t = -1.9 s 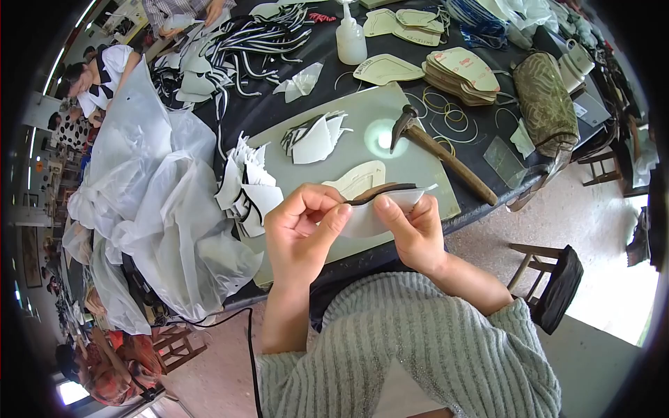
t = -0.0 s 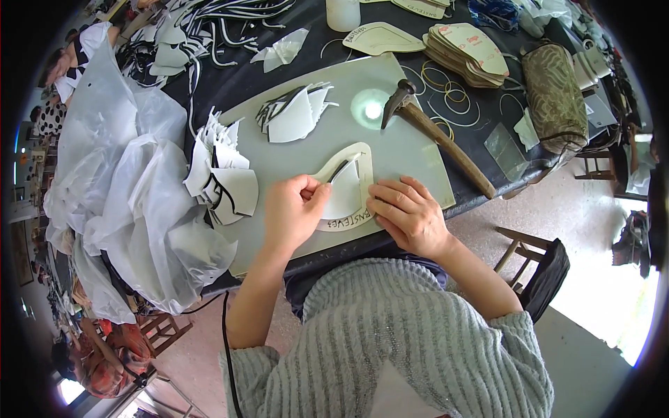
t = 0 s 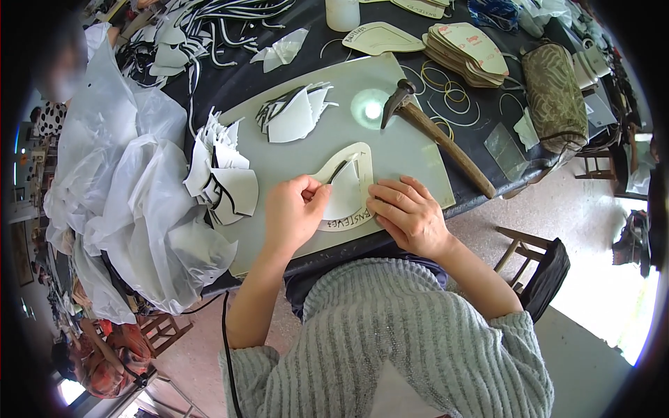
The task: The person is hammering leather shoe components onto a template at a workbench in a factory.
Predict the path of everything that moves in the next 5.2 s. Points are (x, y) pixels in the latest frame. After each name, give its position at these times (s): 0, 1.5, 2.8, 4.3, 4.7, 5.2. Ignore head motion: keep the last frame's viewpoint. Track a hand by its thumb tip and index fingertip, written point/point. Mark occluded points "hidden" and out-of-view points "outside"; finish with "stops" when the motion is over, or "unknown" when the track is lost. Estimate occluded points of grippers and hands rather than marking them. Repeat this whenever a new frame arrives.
hammer with wooden handle: (429, 130) (429, 130) (429, 130) (407, 119) (383, 178) (387, 177)
cream template with handwritten label: (347, 190) (343, 190) (338, 205) (353, 198) stops
left hand: (327, 186)/(320, 191) (315, 186)/(307, 191) (363, 261)/(347, 225) (340, 195)/(341, 177) stops
right hand: (379, 216)/(374, 201) (385, 217)/(356, 201) (383, 210)/(358, 189) (405, 130)/(413, 121) (381, 190)/(405, 180) (389, 190)/(406, 181)

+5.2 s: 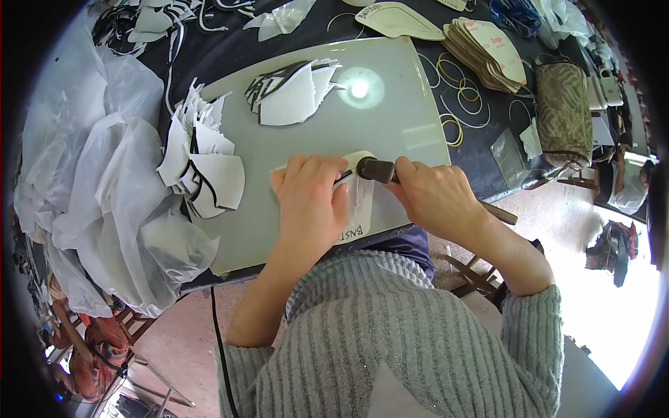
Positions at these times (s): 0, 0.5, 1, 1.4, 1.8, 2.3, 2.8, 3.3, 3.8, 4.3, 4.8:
left hand: (340, 187)/(343, 174) (338, 187)/(340, 174) (340, 192)/(343, 179) (343, 191)/(345, 182) (344, 192)/(346, 184) (343, 192)/(346, 185) (337, 198)/(341, 182) (338, 199)/(341, 184) (338, 198)/(341, 184) (332, 201)/(335, 190) (331, 203)/(337, 190)
right hand: (392, 187)/(411, 180) (393, 186)/(411, 178) (392, 185)/(410, 177) (381, 185)/(407, 177) (381, 175)/(408, 167) (382, 185)/(408, 174) (383, 182)/(404, 172) (375, 177)/(403, 167) (372, 182)/(403, 178) (374, 189)/(403, 183) (367, 187)/(396, 179)

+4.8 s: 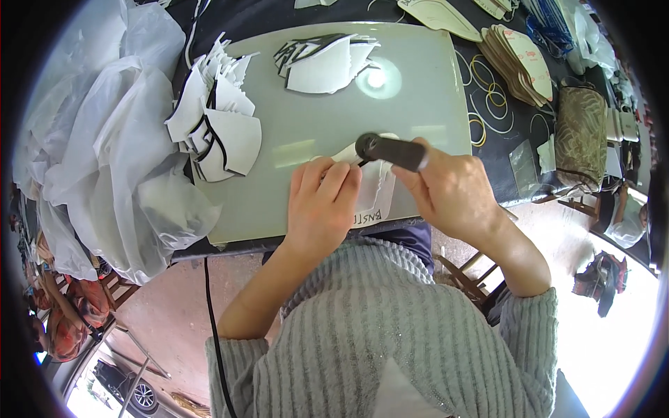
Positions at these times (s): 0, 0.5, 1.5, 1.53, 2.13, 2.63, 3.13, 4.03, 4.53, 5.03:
hammer with wooden handle: (406, 155) (401, 162) (409, 168) (412, 171) (383, 191) (384, 191) (408, 175) (401, 187) (376, 178) (398, 154)
cream template with handwritten label: (369, 188) (365, 189) (361, 190) (362, 191) (360, 196) (360, 197) (387, 183) (388, 167) (375, 155) (363, 163)
white leather piece with black trim: (367, 187) (363, 191) (361, 193) (362, 193) (357, 204) (356, 206) (383, 190) (376, 195) (382, 153) (365, 174)
left hand: (347, 184)/(357, 171) (343, 190)/(350, 178) (331, 200)/(344, 187) (332, 199)/(344, 186) (332, 199)/(341, 186) (330, 206)/(339, 196) (352, 190)/(357, 178) (349, 199)/(358, 184) (347, 201)/(353, 190) (346, 202)/(348, 192)
right hand: (392, 171)/(421, 168) (395, 176)/(418, 171) (394, 185)/(420, 179) (390, 187)/(416, 181) (382, 197)/(408, 190) (381, 198)/(406, 192) (398, 187)/(424, 188) (408, 197)/(421, 184) (378, 191)/(404, 183) (381, 172)/(410, 173)

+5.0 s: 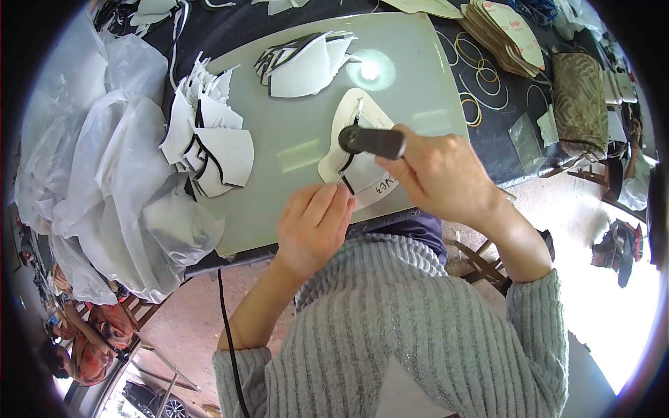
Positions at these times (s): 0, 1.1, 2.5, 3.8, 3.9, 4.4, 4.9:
hammer with wooden handle: (391, 144) (400, 126) (419, 129) (455, 119) (451, 113) (411, 118) (396, 126)
cream template with handwritten label: (360, 158) (365, 160) (349, 161) (364, 181) stops
white leather piece with black trim: (363, 168) (363, 168) (349, 161) (231, 167) stops
white leather piece with black trim: (300, 70) (300, 70) (300, 70) (300, 70) (300, 70) (304, 90) (330, 145)
left hand: (347, 199)/(347, 188) (328, 169)/(325, 146) (329, 171)/(331, 170) (286, 119)/(269, 95) (305, 91)/(287, 67) (304, 87)/(291, 84) (329, 149)/(322, 131)
right hand: (376, 165)/(407, 162) (394, 140)/(420, 136) (409, 124)/(405, 147) (439, 111)/(443, 115) (428, 113)/(434, 115) (398, 123)/(405, 120) (379, 129)/(384, 133)

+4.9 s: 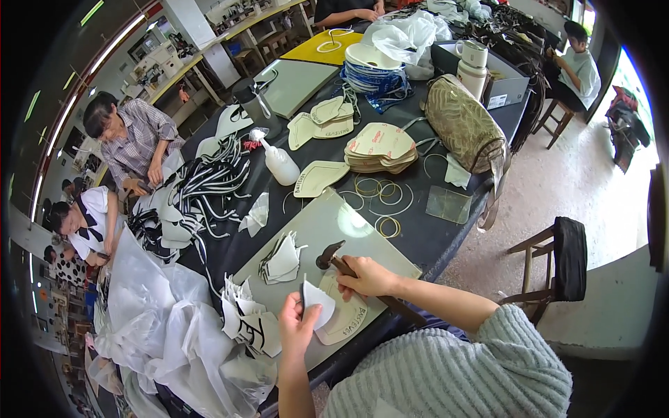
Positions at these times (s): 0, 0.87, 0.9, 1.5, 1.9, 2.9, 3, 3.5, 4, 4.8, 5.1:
hammer with wooden handle: (348, 271) (350, 278) (349, 277) (352, 271) (352, 271) (345, 282) (346, 282) (356, 273) (353, 280) (361, 283) (361, 287)
white leather piece with black trim: (318, 302) (320, 309) (316, 308) (340, 307) (343, 309) (339, 317) (340, 316) (342, 308) (343, 309) (341, 314) (341, 314)
left hand: (318, 304)/(311, 296) (317, 309)/(311, 305) (312, 309)/(306, 305) (340, 309)/(325, 302) (342, 313)/(328, 305) (329, 326)/(318, 321) (333, 328)/(322, 321) (374, 343)/(354, 318) (373, 336)/(356, 317) (301, 326)/(295, 322) (331, 315)/(321, 313)
right hand: (339, 279)/(345, 279) (341, 287)/(347, 285) (341, 286)/(348, 286) (343, 278)/(350, 279) (343, 279)/(351, 280) (351, 306)/(352, 284) (352, 305)/(351, 283) (352, 287)/(354, 276) (355, 293)/(369, 280) (363, 295)/(377, 283) (363, 299)/(377, 286)

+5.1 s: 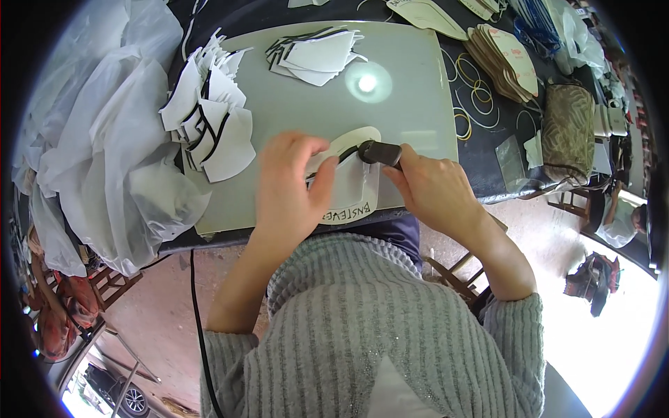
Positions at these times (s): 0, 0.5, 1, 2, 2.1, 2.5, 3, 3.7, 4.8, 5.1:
hammer with wooden handle: (394, 156) (404, 145) (370, 148) (392, 137) (390, 148) (393, 141) (385, 145) (382, 152) (388, 149) (381, 150)
left hand: (335, 164)/(324, 152) (367, 173)/(345, 133) (340, 151)/(328, 139) (336, 164)/(343, 152) (339, 161)/(347, 150) (338, 165)/(349, 152) (338, 166)/(348, 154) (335, 171)/(346, 156) stops
right hand: (386, 171)/(411, 170) (389, 159)/(408, 160) (368, 160)/(388, 157) (387, 150)/(413, 147) (387, 159)/(412, 156) (388, 156)/(412, 152) (385, 162)/(412, 157) (376, 164)/(401, 159) (384, 160)/(408, 156) (375, 163)/(401, 157)

